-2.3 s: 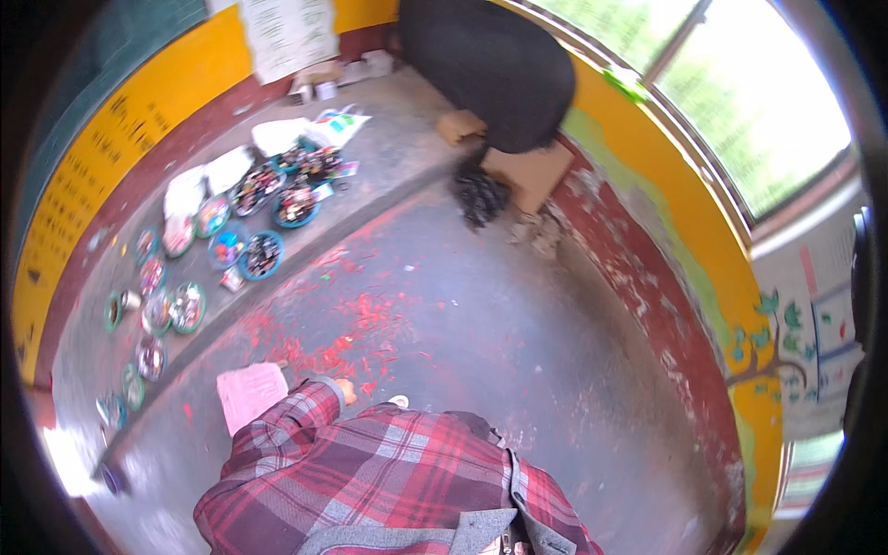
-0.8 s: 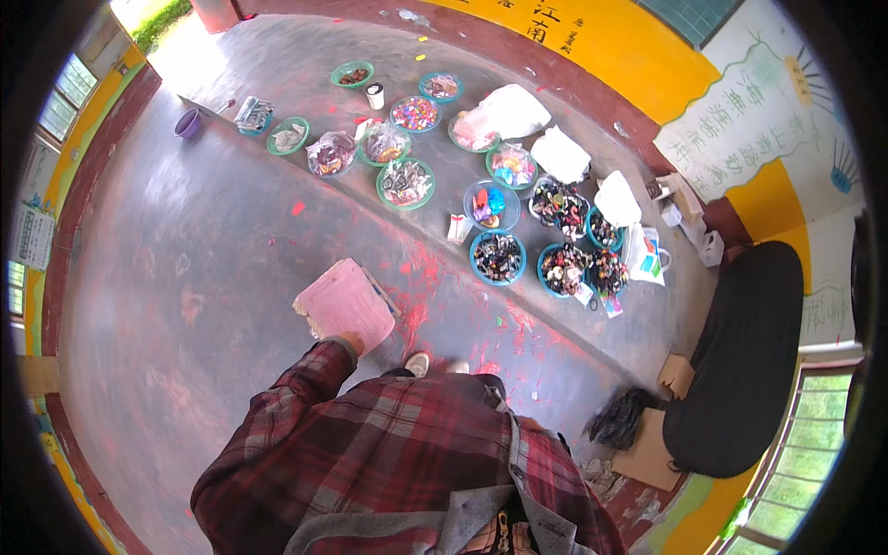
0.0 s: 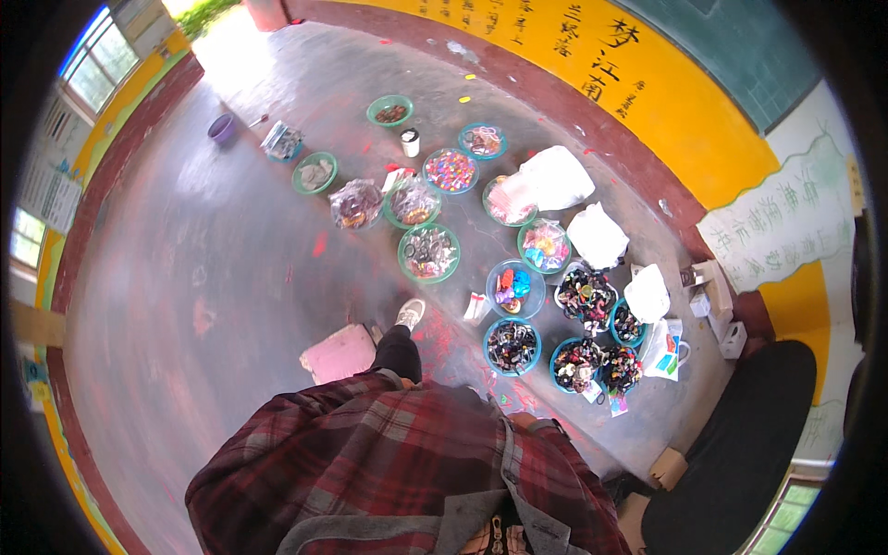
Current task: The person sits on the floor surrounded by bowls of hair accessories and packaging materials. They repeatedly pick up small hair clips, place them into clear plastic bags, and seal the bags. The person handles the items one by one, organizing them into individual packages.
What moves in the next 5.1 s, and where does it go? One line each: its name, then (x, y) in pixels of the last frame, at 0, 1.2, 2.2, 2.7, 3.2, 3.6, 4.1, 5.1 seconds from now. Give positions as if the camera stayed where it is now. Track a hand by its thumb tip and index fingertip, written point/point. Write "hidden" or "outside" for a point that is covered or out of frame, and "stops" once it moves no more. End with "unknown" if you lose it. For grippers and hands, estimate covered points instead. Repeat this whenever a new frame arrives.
pink padded folding stool: (340, 357) (408, 350) hidden hidden hidden hidden hidden hidden
small clear plastic bag with red strip: hidden hidden hidden (470, 310) (478, 310) (480, 318) (445, 354) (441, 356)
bunch of clear plastic bags with red strips: (476, 307) (476, 307) (476, 307) (476, 307) (481, 309) (485, 317) (454, 354) (449, 356)
left hand: (411, 389)/(418, 384) (397, 323)/(401, 319) (397, 331)/(403, 326) (463, 323)/(459, 330) (478, 312)/(474, 310) (481, 312)/(482, 314) (443, 350)/(449, 348) (443, 351)/(447, 354)
right hand: (503, 425)/(502, 423) (446, 411)/(448, 405) (417, 402)/(421, 403) (426, 366)/(430, 368) (417, 368)/(425, 374) (434, 367)/(436, 369) (450, 359)/(450, 358) (448, 359)/(447, 362)

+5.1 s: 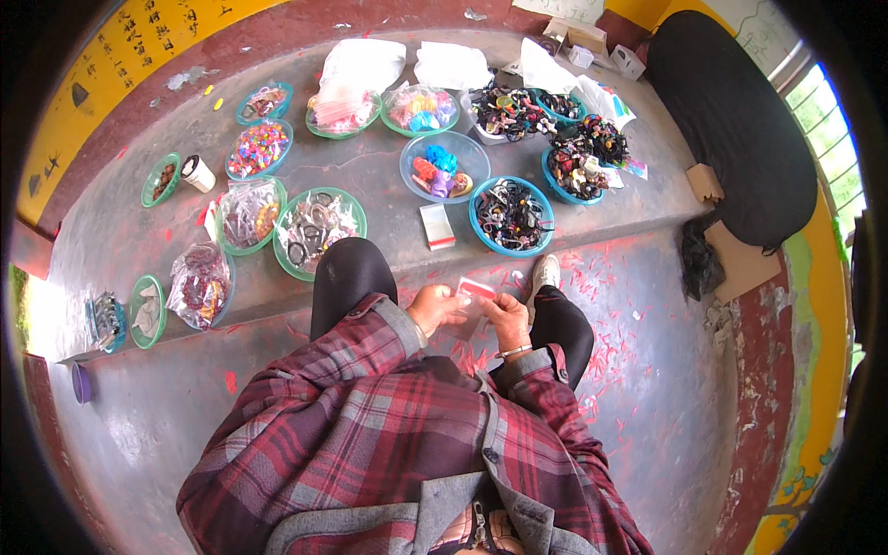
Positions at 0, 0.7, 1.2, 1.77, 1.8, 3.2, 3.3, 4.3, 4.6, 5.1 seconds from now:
small clear plastic bag with red strip: (472, 304) (465, 301) (470, 306) (473, 310) (473, 309) (494, 292) (491, 288) (471, 292) (469, 301) (470, 303)
bunch of clear plastic bags with red strips: (470, 302) (464, 300) (460, 302) (459, 303) (459, 303) (436, 238) (433, 234) stops
left hand: (464, 299)/(470, 299) (460, 290)/(464, 292) (456, 293)/(458, 298) (454, 296)/(456, 299) (454, 296)/(456, 300) (422, 230)/(426, 230) (420, 229)/(425, 229) (463, 286)/(463, 292) (461, 282)/(462, 285) (470, 297)/(468, 299)
right hand: (482, 299)/(484, 303) (489, 297)/(490, 297) (497, 295)/(495, 296) (494, 298)/(491, 296) (489, 301)/(486, 299) (504, 294)/(500, 296) (500, 292)/(496, 294) (481, 301)/(478, 300) (480, 309)/(476, 312) (476, 311)/(473, 316)

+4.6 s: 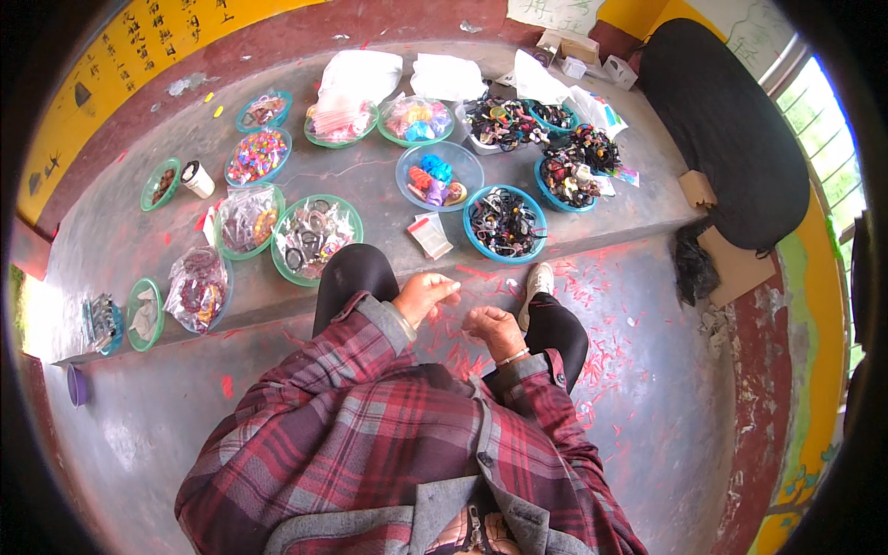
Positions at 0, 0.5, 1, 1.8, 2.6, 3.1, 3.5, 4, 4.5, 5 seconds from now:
left hand: (456, 286)/(457, 290) (465, 301)/(462, 304) (465, 306)/(461, 306) (462, 301)/(462, 303) (461, 303)/(463, 302) (457, 295)/(458, 297) (466, 298)/(470, 306) (461, 292)/(463, 289) (461, 297)/(460, 300) (464, 301)/(461, 301)

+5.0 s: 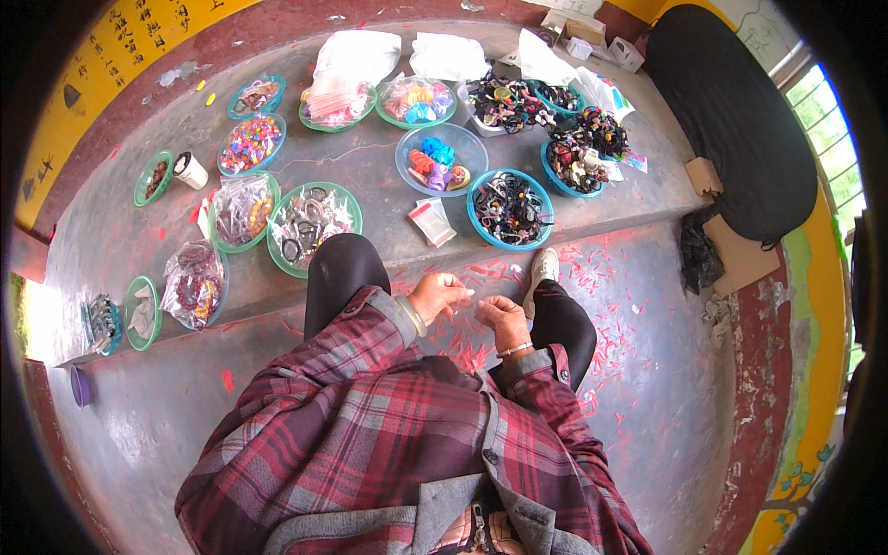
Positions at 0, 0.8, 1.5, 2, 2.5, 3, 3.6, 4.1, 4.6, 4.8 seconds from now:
left hand: (469, 292)/(465, 292) (472, 298)/(475, 299) (466, 290)/(472, 295) (468, 293)/(471, 295) (467, 303)/(469, 298) (467, 303)/(471, 298) (462, 295)/(465, 293) (463, 295)/(466, 295) (462, 295)/(467, 291) (460, 282)/(466, 270)
right hand: (481, 304)/(482, 307) (477, 306)/(483, 309) (484, 302)/(492, 294) (492, 305)/(496, 289) (488, 304)/(491, 289) (484, 308)/(487, 292) (497, 301)/(498, 289) (487, 304)/(488, 291) (491, 302)/(491, 296) (514, 288)/(500, 295)

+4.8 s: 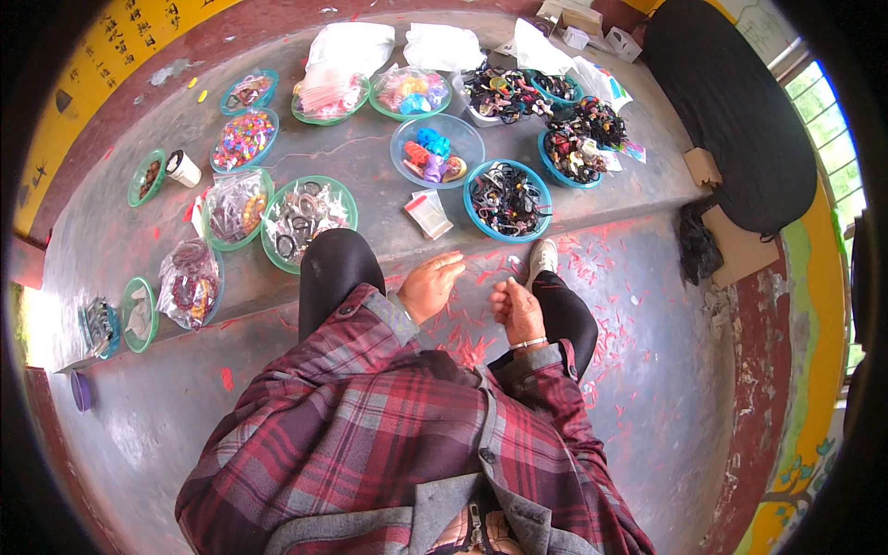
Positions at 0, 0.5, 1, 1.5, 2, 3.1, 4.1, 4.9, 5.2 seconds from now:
small clear plastic bag with red strip: (483, 283) (466, 273) (479, 293) (473, 291) (475, 291) (471, 298) (479, 295) stops
left hand: (457, 276)/(464, 263) (463, 293)/(473, 282) (465, 296)/(466, 292) (466, 293)/(468, 293) (468, 293)/(470, 296) (460, 294)/(463, 287) (468, 301)/(475, 293) (468, 292)/(475, 291) (472, 290)/(479, 285)
right hand: (512, 281)/(498, 288) (492, 291)/(486, 294) (500, 284)/(496, 300) (483, 298)/(484, 286) (479, 303)/(481, 293) (477, 305)/(479, 300) (488, 303)/(487, 299) (481, 301)/(481, 295) (482, 300)/(479, 293)

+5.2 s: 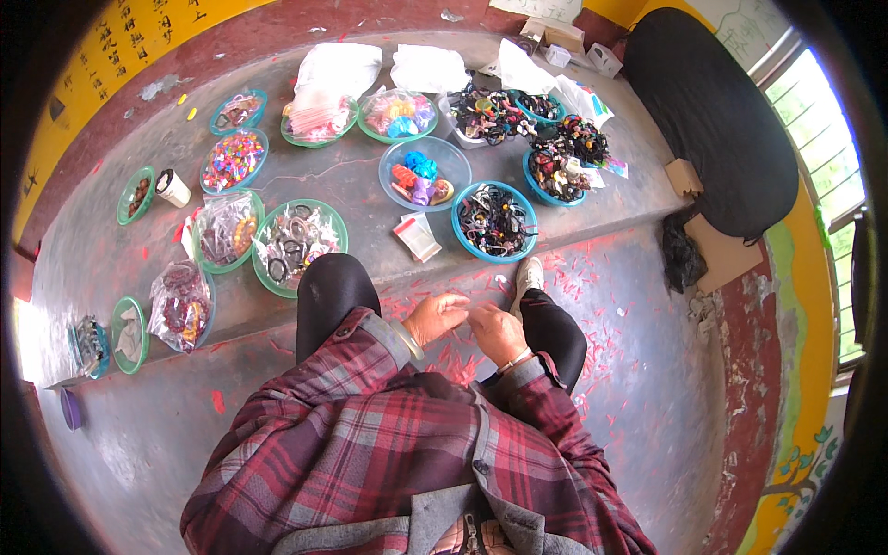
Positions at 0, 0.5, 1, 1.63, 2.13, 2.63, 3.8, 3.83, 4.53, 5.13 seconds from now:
small clear plastic bag with red strip: (469, 311) (452, 301) (439, 280) (451, 263) (454, 266) (451, 258) (468, 263) (468, 263) (467, 262) (468, 271)
thin hair tie with ornament: hidden hidden hidden hidden (498, 221) (502, 227) (474, 261) (474, 261) (470, 262) (468, 272)
left hand: (465, 310)/(471, 305) (451, 299)/(457, 305) (440, 276)/(449, 282) (442, 257)/(450, 263) (450, 263)/(455, 269) (448, 255)/(455, 263) (456, 265)/(468, 257) (456, 266)/(468, 257) (459, 254)/(473, 259) (463, 257)/(479, 262)
right hand: (474, 320)/(471, 313) (462, 315)/(460, 287) (456, 305)/(450, 264) (493, 224)/(490, 222) (498, 222)/(499, 222) (518, 228)/(513, 225) (489, 258)/(482, 254) (489, 258)/(482, 254) (482, 264)/(482, 256) (481, 266)/(479, 259)

